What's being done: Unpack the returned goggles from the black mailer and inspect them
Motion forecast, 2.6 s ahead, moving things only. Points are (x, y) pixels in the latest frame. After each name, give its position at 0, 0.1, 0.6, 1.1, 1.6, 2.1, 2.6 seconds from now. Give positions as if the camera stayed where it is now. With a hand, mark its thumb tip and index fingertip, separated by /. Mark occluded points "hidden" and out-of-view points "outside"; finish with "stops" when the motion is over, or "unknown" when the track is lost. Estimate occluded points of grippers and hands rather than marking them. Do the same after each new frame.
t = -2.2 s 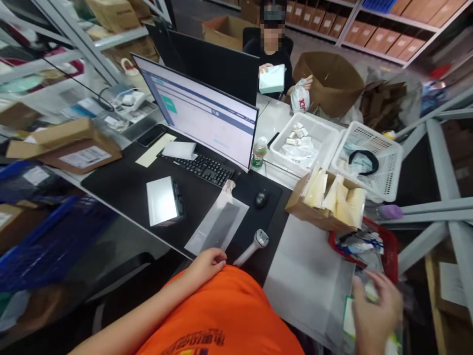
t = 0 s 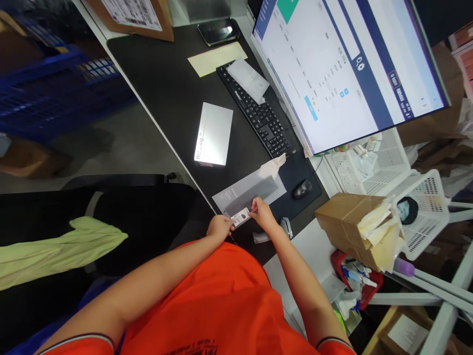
left hand: (235, 218)/(232, 226) (235, 218)/(231, 227) (235, 217)/(231, 227) (238, 228)/(235, 228) (230, 235)/(227, 232) (216, 211)/(215, 213) (231, 193)/(232, 182)
right hand: (249, 215)/(253, 208) (250, 214)/(253, 208) (249, 213)/(251, 207) (246, 216)/(246, 215) (252, 205)/(251, 196) (239, 241)/(238, 233) (235, 232)/(236, 224)

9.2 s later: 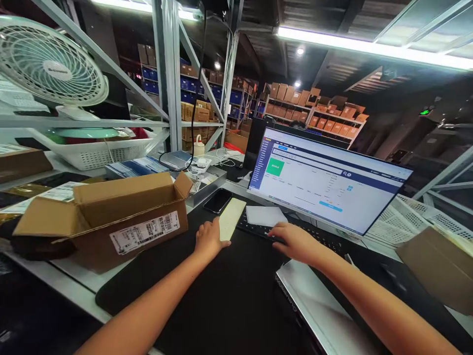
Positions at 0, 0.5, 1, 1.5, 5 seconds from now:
silver goggles box: (321, 311) (321, 311) (321, 311) (321, 311) (261, 246)
left hand: (227, 242)/(218, 220) (217, 243)/(222, 226) (220, 244)/(223, 225) (222, 247)/(226, 231) (223, 218)/(231, 218)
right hand: (276, 244)/(267, 240) (228, 243)/(226, 238) (228, 244)/(226, 241) (227, 241)/(226, 239) (323, 256)/(319, 257)

